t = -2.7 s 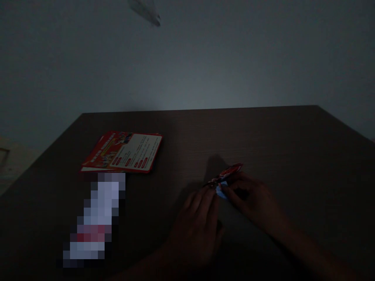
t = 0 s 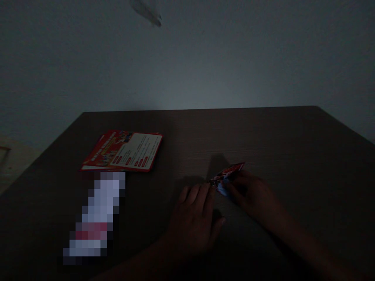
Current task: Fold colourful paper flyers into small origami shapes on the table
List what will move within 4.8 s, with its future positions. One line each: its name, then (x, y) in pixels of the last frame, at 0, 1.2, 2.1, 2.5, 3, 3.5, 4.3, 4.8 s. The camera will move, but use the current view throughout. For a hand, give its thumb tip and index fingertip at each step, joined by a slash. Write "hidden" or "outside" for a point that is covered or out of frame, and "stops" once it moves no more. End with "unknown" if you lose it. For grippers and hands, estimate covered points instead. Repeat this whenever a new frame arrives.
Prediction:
left hand: (225, 220)/(217, 190) (213, 208)/(212, 187) (217, 211)/(217, 189) (216, 209)/(216, 189) (216, 211)/(218, 191) (216, 211)/(220, 193) (215, 211)/(223, 195) (217, 214)/(224, 196)

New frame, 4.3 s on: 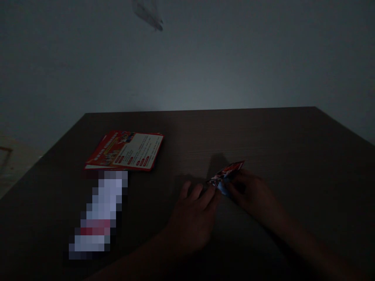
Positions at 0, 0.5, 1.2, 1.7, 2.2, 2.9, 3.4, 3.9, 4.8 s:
folded colourful paper flyer: (221, 183) (221, 184) (221, 183) (222, 184) (223, 185) (227, 185) (233, 192) (226, 192) (220, 192)
left hand: (214, 209)/(223, 193) (217, 211)/(223, 195) (219, 213)/(226, 196) (230, 224)/(229, 198) (232, 229)/(237, 202) (247, 259)/(242, 204) (243, 247)/(233, 214) (216, 209)/(221, 204) (222, 212)/(224, 190)
right hand: (228, 184)/(229, 191) (228, 183)/(228, 189) (228, 183)/(228, 190) (228, 183)/(228, 191) (229, 182)/(229, 189) (236, 182)/(238, 190) (241, 178)/(239, 172) (241, 182)/(241, 176) (231, 207)/(221, 191)

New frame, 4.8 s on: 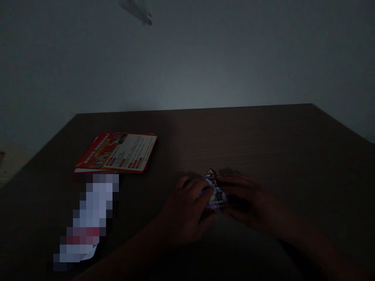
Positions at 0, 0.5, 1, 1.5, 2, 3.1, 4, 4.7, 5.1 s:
folded colourful paper flyer: (216, 194) (215, 193) (214, 193) (215, 195) (212, 194) (205, 193) stops
left hand: (217, 215)/(220, 191) (216, 209)/(218, 193) (215, 209)/(217, 194) (211, 213)/(217, 196) (211, 210)/(219, 196) (217, 213)/(215, 204) (225, 235)/(217, 201) (218, 221)/(214, 201) (218, 221)/(214, 201)
right hand: (227, 208)/(217, 192) (226, 209)/(217, 197) (224, 211)/(218, 198) (227, 198)/(219, 194) (223, 207)/(209, 192) (221, 190)/(217, 189) (219, 214)/(217, 191) (225, 187)/(222, 186) (223, 186)/(221, 186)

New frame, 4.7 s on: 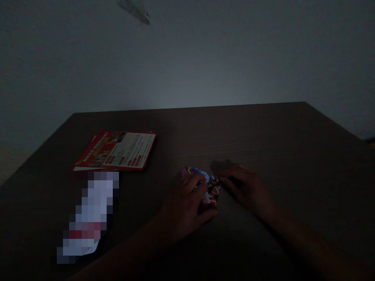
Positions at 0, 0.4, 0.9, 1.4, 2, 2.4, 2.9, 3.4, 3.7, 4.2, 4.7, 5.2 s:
folded colourful paper flyer: (204, 187) (203, 188) (204, 187) (203, 187) (196, 173) (196, 172) (196, 173) (195, 173) (195, 173) (194, 172) (194, 173) (197, 177)
left hand: (216, 212)/(212, 194) (217, 212)/(212, 194) (220, 223)/(213, 193) (225, 240)/(214, 189) (204, 197)/(206, 187) (201, 208)/(207, 189) (204, 212)/(206, 187) (204, 211)/(206, 188) (202, 212)/(208, 189) (207, 211)/(208, 191) (207, 214)/(209, 189) (209, 214)/(205, 199)
right hand: (222, 180)/(219, 179) (220, 180)/(219, 179) (218, 196)/(219, 183) (215, 212)/(217, 181) (212, 229)/(204, 210) (214, 216)/(202, 197) (214, 214)/(203, 197) (213, 208)/(202, 193) (215, 204)/(204, 187) (211, 196)/(206, 177) (207, 177)/(205, 160) (215, 184)/(210, 169)

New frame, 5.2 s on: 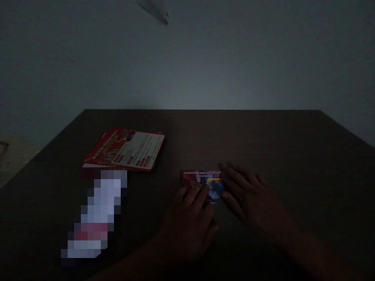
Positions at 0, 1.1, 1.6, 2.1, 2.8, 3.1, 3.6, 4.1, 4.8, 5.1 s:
folded colourful paper flyer: (206, 184) (209, 191) (209, 191) (209, 190) (209, 192) (211, 196) stops
left hand: (218, 226)/(213, 208) (206, 210)/(214, 201) (206, 205)/(213, 203) (203, 204)/(209, 198) (207, 196)/(206, 197) (206, 200)/(207, 200) (205, 199)/(203, 196) (205, 197)/(200, 195) (203, 196)/(196, 194) (203, 197)/(194, 194)
right hand: (225, 194)/(219, 177) (226, 211)/(215, 193) (224, 204)/(212, 195) (222, 211)/(214, 196) (218, 199)/(215, 197) (219, 203)/(215, 200) (218, 201)/(214, 196) (216, 197)/(217, 198) (216, 195)/(223, 198) (216, 195)/(221, 198)

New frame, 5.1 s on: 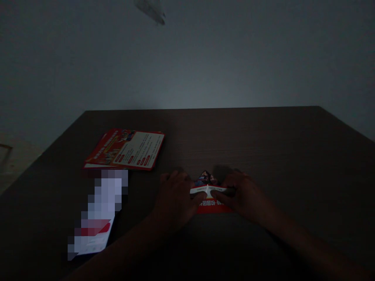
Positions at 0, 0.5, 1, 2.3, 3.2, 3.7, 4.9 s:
left hand: (203, 194)/(194, 192) (205, 195)/(195, 192) (204, 194)/(194, 192) (204, 193)/(195, 192) (203, 195)/(192, 192) (192, 196)/(184, 193) (197, 202)/(199, 194)
right hand: (216, 192)/(221, 194) (214, 193)/(221, 193) (213, 193)/(221, 194) (214, 193)/(220, 193) (215, 191)/(221, 192) (219, 193)/(225, 192) (234, 190)/(230, 184)

